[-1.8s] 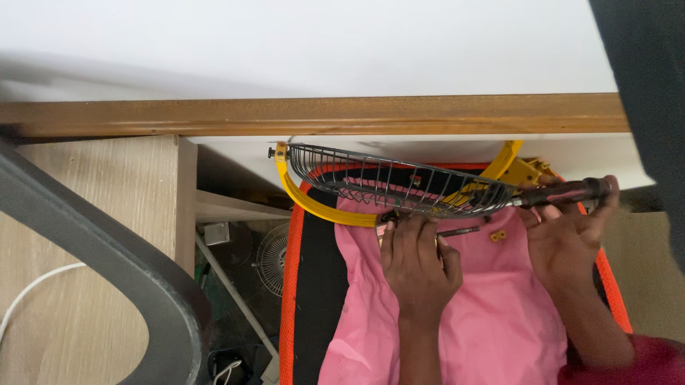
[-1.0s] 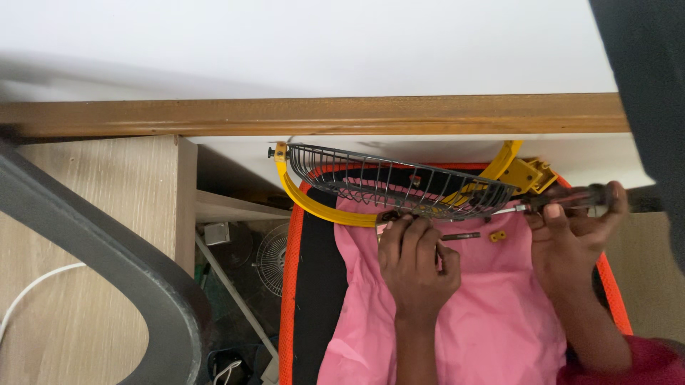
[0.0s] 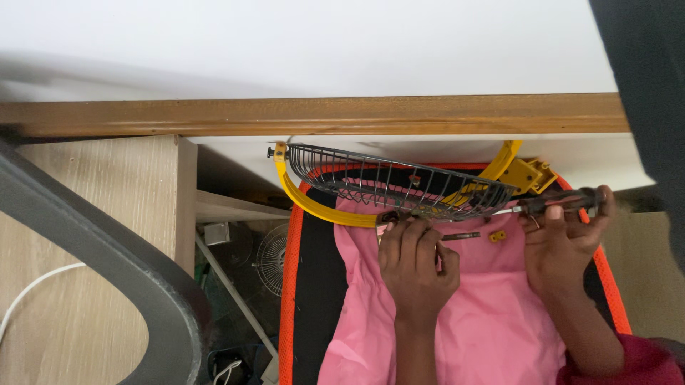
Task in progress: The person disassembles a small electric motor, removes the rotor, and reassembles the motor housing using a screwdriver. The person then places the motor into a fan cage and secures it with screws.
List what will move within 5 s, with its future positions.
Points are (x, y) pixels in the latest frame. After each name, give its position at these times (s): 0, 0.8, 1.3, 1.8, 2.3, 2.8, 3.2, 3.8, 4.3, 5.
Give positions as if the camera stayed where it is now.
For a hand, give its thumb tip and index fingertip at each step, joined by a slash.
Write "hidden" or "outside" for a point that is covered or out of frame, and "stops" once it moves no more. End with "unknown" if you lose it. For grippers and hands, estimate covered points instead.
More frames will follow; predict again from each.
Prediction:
left hand: (437, 243)/(435, 233) (438, 243)/(437, 234) (440, 244)/(439, 238) (440, 244)/(440, 226) (442, 242)/(441, 222) (443, 241)/(442, 221) (442, 241)/(441, 222) (444, 243)/(446, 221) (443, 243)/(444, 221) (439, 242)/(440, 222)
right hand: (556, 210)/(599, 190) (562, 209)/(600, 187) (554, 206)/(604, 181) (555, 210)/(605, 188) (552, 210)/(606, 185) (552, 216)/(608, 185) (558, 212)/(610, 186) (551, 210)/(600, 185) (544, 212)/(595, 183) (541, 213)/(596, 189)

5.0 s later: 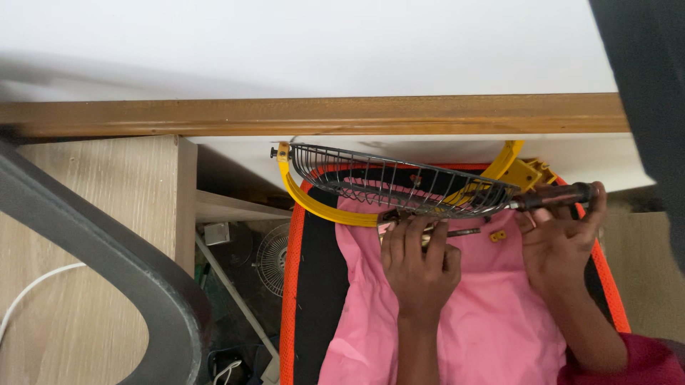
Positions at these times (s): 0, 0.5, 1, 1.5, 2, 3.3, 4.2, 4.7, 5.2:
screwdriver with black and red handle: (536, 199) (538, 195) (528, 199) (507, 199) (533, 201) (532, 203) (535, 201) (543, 198) (556, 197)
left hand: (440, 241)/(441, 221) (438, 239)/(436, 217) (438, 241)/(436, 219) (440, 240)/(437, 220) (444, 230)/(446, 218) (462, 232)/(448, 220) (457, 227)/(444, 217) (452, 227)/(445, 219) (444, 229)/(443, 220)
right hand: (542, 212)/(596, 188) (536, 206)/(593, 183) (531, 205)/(563, 183) (519, 207)/(534, 182) (550, 207)/(584, 185) (558, 206)/(583, 184) (552, 210)/(589, 187) (560, 210)/(601, 184) (559, 213)/(621, 187)

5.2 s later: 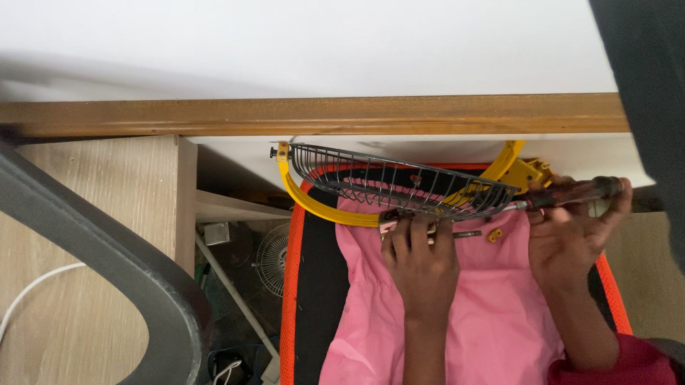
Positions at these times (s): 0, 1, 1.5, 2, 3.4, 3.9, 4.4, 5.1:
screwdriver with black and red handle: (557, 197) (542, 202) (537, 202) (544, 207) (527, 201) (529, 200) (533, 198) (552, 204)
right hand: (559, 212)/(621, 186) (547, 216)/(601, 191) (576, 207)/(578, 188) (555, 208)/(594, 191) (540, 203)/(573, 183) (540, 207)/(577, 184) (544, 209)/(589, 186) (564, 215)/(613, 192)

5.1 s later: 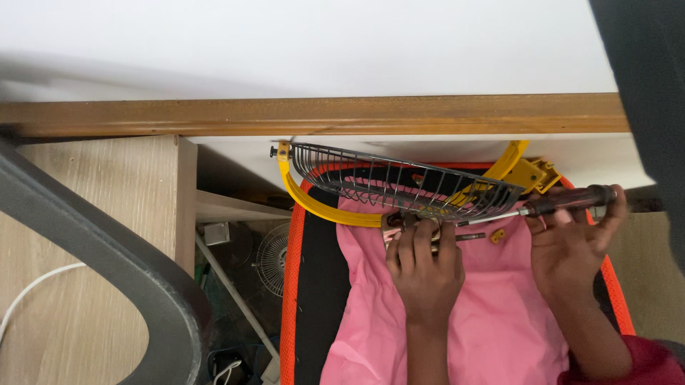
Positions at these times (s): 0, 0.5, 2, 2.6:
right hand: (564, 216)/(614, 192) (555, 217)/(609, 194) (563, 210)/(574, 199) (556, 214)/(601, 193)

